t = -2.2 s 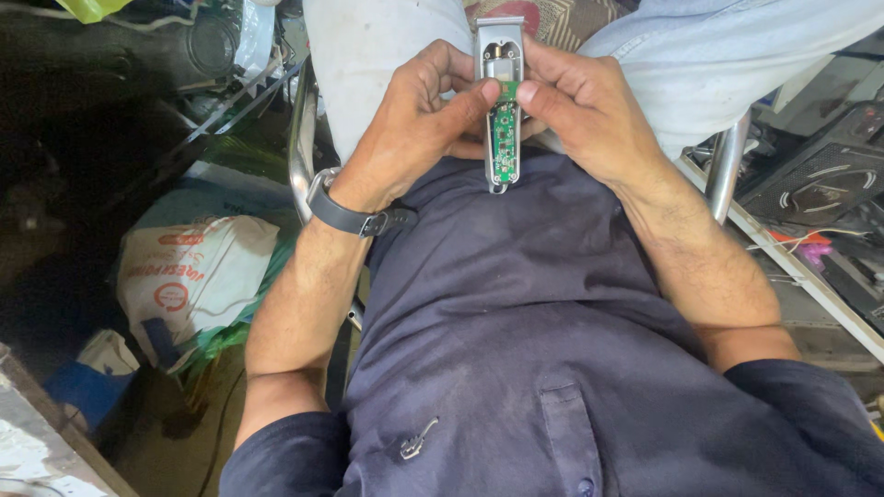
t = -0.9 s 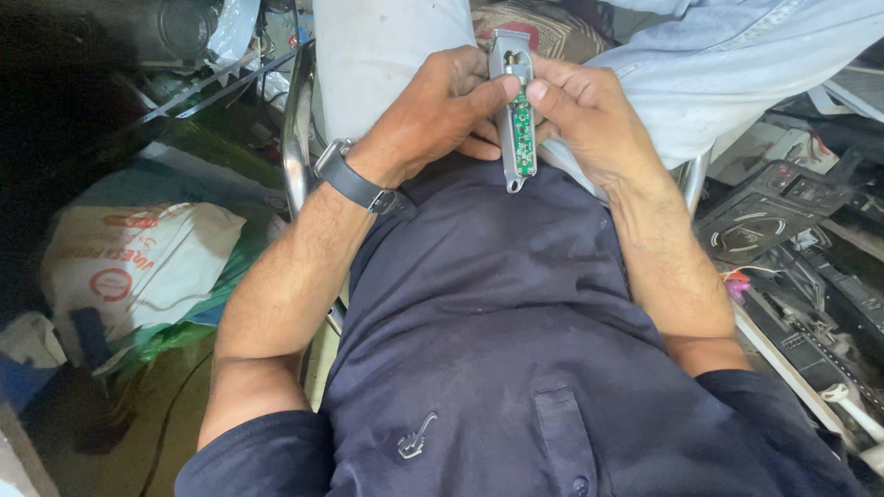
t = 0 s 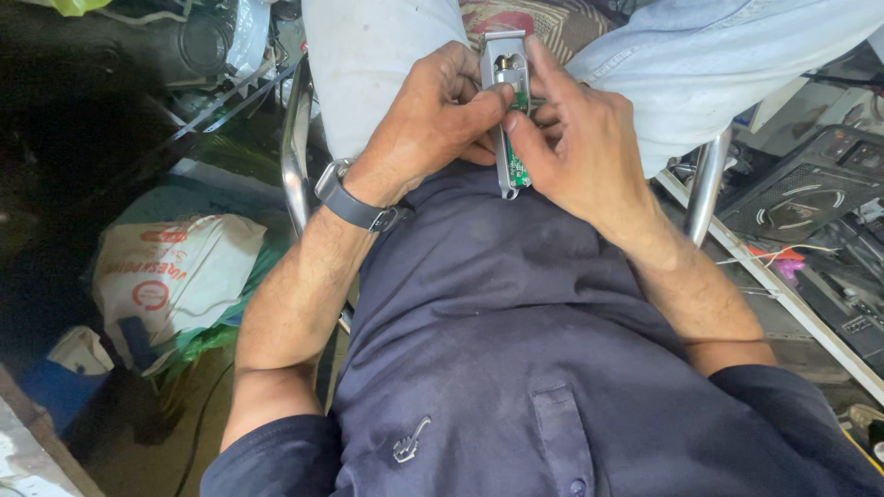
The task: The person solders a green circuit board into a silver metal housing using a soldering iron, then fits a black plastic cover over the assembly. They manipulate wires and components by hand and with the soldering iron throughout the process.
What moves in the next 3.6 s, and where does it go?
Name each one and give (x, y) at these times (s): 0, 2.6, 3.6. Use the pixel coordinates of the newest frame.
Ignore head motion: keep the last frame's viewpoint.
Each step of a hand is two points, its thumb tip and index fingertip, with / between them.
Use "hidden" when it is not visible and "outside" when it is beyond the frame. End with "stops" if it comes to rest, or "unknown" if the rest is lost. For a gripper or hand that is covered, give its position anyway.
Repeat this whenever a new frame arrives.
left hand: (507, 89)/(496, 86) (506, 80)/(522, 67) (512, 86)/(523, 73)
right hand: (513, 120)/(529, 37) outside (548, 119)/(570, 99)

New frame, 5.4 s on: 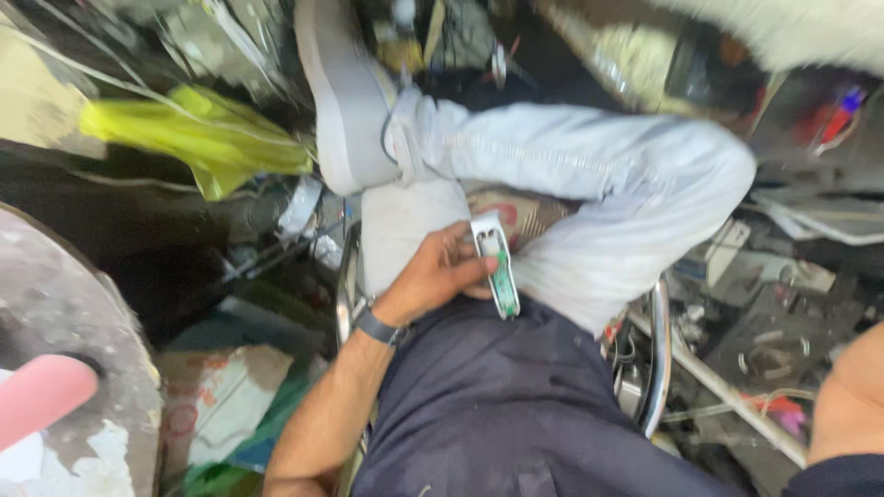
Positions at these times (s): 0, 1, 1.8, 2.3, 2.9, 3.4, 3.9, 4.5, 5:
silver trimmer housing with green circuit board: (496, 265) (479, 234) (492, 225) (495, 229) (496, 231) (501, 236) (502, 245) (503, 246) (499, 252)
black plastic cover with silver button: hidden outside (536, 94) (509, 235) (510, 237) (516, 248) (519, 253) (518, 254) (508, 259)
left hand: (495, 262)/(503, 223) (476, 221)/(480, 195) (473, 219)/(485, 192) (483, 236)/(493, 196) (490, 238)/(495, 194) (501, 251)/(502, 202) (511, 266)/(503, 206) (514, 273)/(503, 206) (503, 255)/(500, 215)
right hand: (820, 39)/(849, 18) outside unknown

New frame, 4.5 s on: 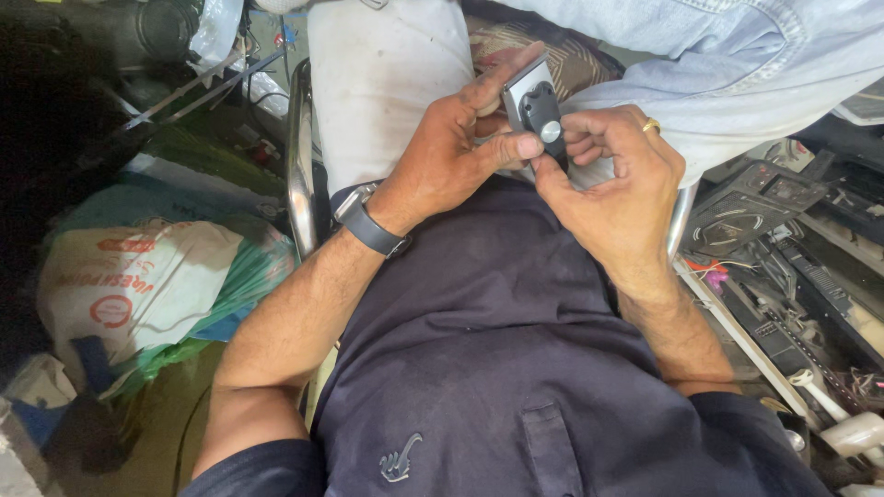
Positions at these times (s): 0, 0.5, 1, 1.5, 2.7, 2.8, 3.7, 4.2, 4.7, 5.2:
silver trimmer housing with green circuit board: (526, 110) (515, 116) (507, 130) (505, 130) (502, 133) (502, 133) (503, 125) (510, 124) (513, 123) (524, 128)
black plastic cover with silver button: (546, 124) (527, 129) (516, 137) (513, 139) (509, 142) (508, 142) (512, 135) (518, 133) (522, 134) (549, 122)
left hand: (538, 151)/(533, 45) (521, 122)/(522, 59) (515, 128)/(511, 69) (511, 129)/(508, 75) (506, 125)/(508, 77) (507, 124)/(508, 75) (508, 120)/(507, 68) (498, 92)/(523, 82) (501, 90)/(520, 103) (505, 82)/(523, 103)
right hand: (541, 152)/(567, 132) (522, 154)/(549, 124) (514, 154)/(526, 110) (513, 149)/(522, 113) (513, 136)/(511, 116) (515, 138)/(514, 115) (506, 171)/(534, 128) (518, 169)/(538, 140) (521, 168)/(538, 142) (542, 161)/(554, 141)

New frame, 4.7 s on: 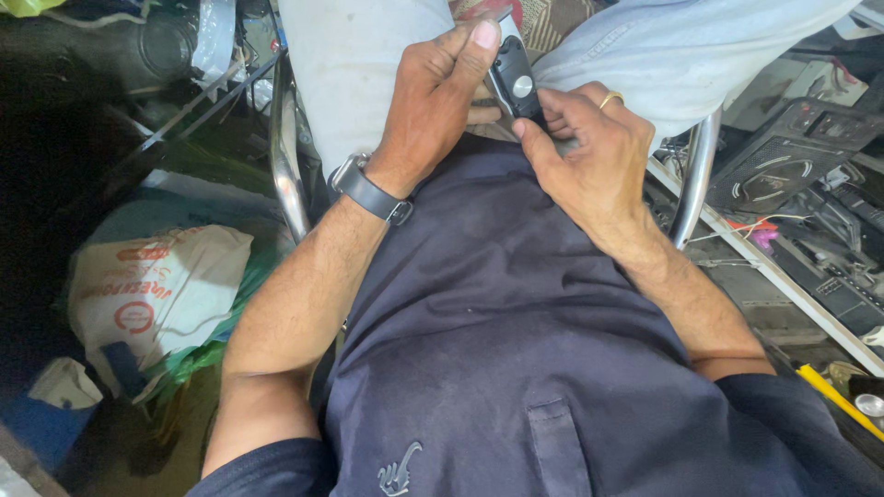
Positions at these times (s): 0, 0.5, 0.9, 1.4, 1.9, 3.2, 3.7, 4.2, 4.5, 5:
silver trimmer housing with green circuit board: (507, 70) (519, 74) (523, 69) (538, 27) (538, 48) (550, 57) (552, 60) (552, 59) (548, 61) (543, 66)
black plastic cover with silver button: (519, 83) (550, 66) (571, 62) hidden hidden hidden hidden hidden hidden hidden
left hand: (485, 28)/(513, 48) (489, 18)/(517, 47) (521, 88)/outside (563, 70)/outside (539, 93)/outside (542, 105)/outside (544, 104)/outside (547, 97)/outside (547, 97)/outside (546, 90)/outside
right hand: (523, 123)/(538, 90) (547, 113)/(559, 88) (571, 102)/(579, 76) outside outside (562, 67)/(583, 57) (568, 69)/(588, 65) (571, 73)/(577, 54) (570, 66)/(572, 56) (568, 67)/(561, 50)

